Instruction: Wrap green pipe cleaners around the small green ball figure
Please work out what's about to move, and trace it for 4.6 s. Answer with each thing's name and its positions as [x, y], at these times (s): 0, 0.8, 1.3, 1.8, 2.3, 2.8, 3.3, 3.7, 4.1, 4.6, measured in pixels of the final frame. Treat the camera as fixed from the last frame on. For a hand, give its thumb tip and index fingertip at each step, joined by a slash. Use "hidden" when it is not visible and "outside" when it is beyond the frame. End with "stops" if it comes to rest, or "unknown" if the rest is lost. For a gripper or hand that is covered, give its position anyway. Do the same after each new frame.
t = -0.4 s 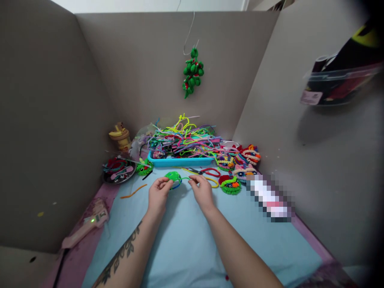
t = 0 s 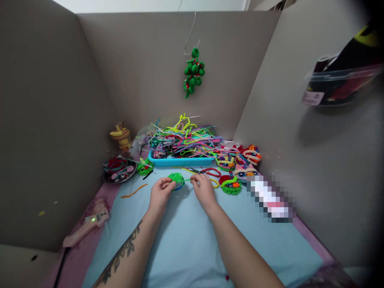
left hand: [176, 182]/[171, 181] [179, 184]/[175, 183] [179, 184]/[175, 184] [181, 185]/[177, 185] [177, 183]/[172, 183] [181, 186]/[176, 185] [182, 187]/[178, 186] [183, 188]/[179, 186] [184, 188]/[179, 186] [179, 185]/[173, 185]
right hand: [194, 180]/[190, 180] [190, 180]/[189, 181] [185, 186]/[183, 186] [186, 182]/[189, 177] [181, 189]/[179, 191] [188, 182]/[187, 184] [186, 181]/[188, 181] [186, 183]/[187, 185] [188, 183]/[190, 186] [182, 187]/[179, 185]

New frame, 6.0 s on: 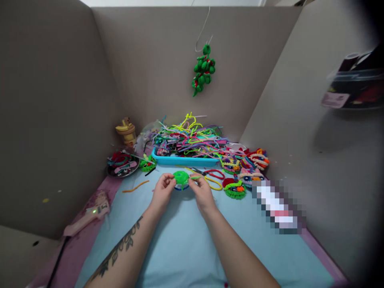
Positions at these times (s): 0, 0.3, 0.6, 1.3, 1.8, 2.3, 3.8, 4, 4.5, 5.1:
left hand: [177, 180]/[174, 178] [180, 185]/[176, 176] [181, 185]/[182, 186] [183, 184]/[183, 190] [184, 186]/[181, 180] [178, 182]/[176, 178] [182, 184]/[179, 179] stops

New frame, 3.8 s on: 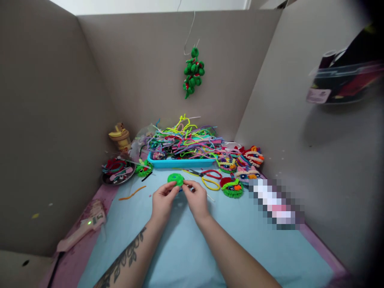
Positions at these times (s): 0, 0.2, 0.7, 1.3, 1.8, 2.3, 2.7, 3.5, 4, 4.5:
left hand: [179, 188]/[176, 183] [180, 188]/[177, 184] [179, 188]/[176, 183] [180, 188]/[177, 183] [180, 188]/[178, 184] [181, 188]/[178, 185] [178, 188]/[176, 183] [176, 187]/[174, 186] [177, 185]/[178, 189] [179, 187]/[181, 191]

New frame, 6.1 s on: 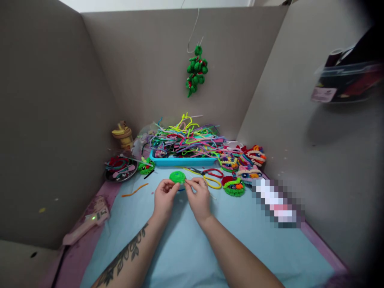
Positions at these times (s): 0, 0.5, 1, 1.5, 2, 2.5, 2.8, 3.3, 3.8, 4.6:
left hand: [179, 184]/[174, 184] [180, 185]/[174, 184] [179, 185]/[177, 178] [179, 185]/[176, 180] [182, 187]/[181, 182] [178, 183]/[177, 178] [179, 184]/[179, 178] [180, 184]/[178, 180] [181, 184]/[179, 180] [181, 187]/[182, 184]

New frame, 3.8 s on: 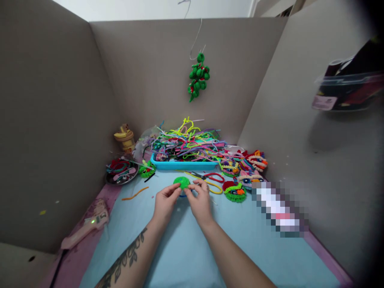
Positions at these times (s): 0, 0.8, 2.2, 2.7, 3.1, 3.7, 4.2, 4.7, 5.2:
green woven ball figure with blue ring: [182, 184] [182, 182] [181, 187] [182, 191] [186, 182] [182, 185] [176, 188] stops
left hand: [182, 189]/[180, 185] [182, 191]/[183, 188] [174, 184]/[173, 180] [177, 190]/[176, 180] [178, 188]/[176, 177] [180, 189]/[175, 177] [178, 186]/[171, 179] [172, 184]/[167, 177] [168, 185]/[164, 178]
right hand: [187, 188]/[187, 189] [187, 187]/[185, 187] [187, 189]/[186, 190] [191, 193]/[187, 195] [190, 187]/[189, 190] [187, 188]/[187, 193] [193, 184]/[191, 184] [192, 156]/[188, 156] [193, 158]/[194, 159]

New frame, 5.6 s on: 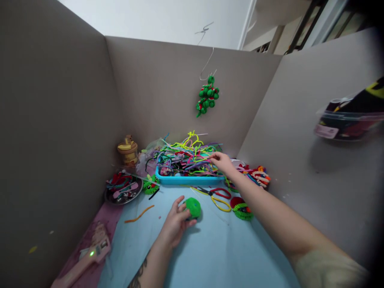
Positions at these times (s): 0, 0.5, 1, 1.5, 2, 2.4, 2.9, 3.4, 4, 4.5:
long green pipe cleaner: hidden hidden [167, 146] [184, 166] [193, 189] [195, 197] [200, 196] [243, 223] [239, 221] [240, 220]
left hand: [191, 210]/[185, 197] [184, 207]/[184, 203] [181, 208]/[184, 203] [174, 197]/[169, 186] [176, 198]/[174, 195] [169, 197]/[170, 199] [186, 204]/[186, 206] [189, 208]/[184, 198] [189, 203]/[184, 199] [192, 207]/[189, 199]
right hand: [211, 161]/[208, 160] [187, 157]/[183, 157] [173, 144]/[173, 145] [198, 164]/[197, 168] [217, 198]/[214, 198] [221, 200]/[218, 202] [210, 205]/[206, 191] [211, 206]/[205, 207] [208, 207]/[206, 207] [206, 209]/[206, 210]

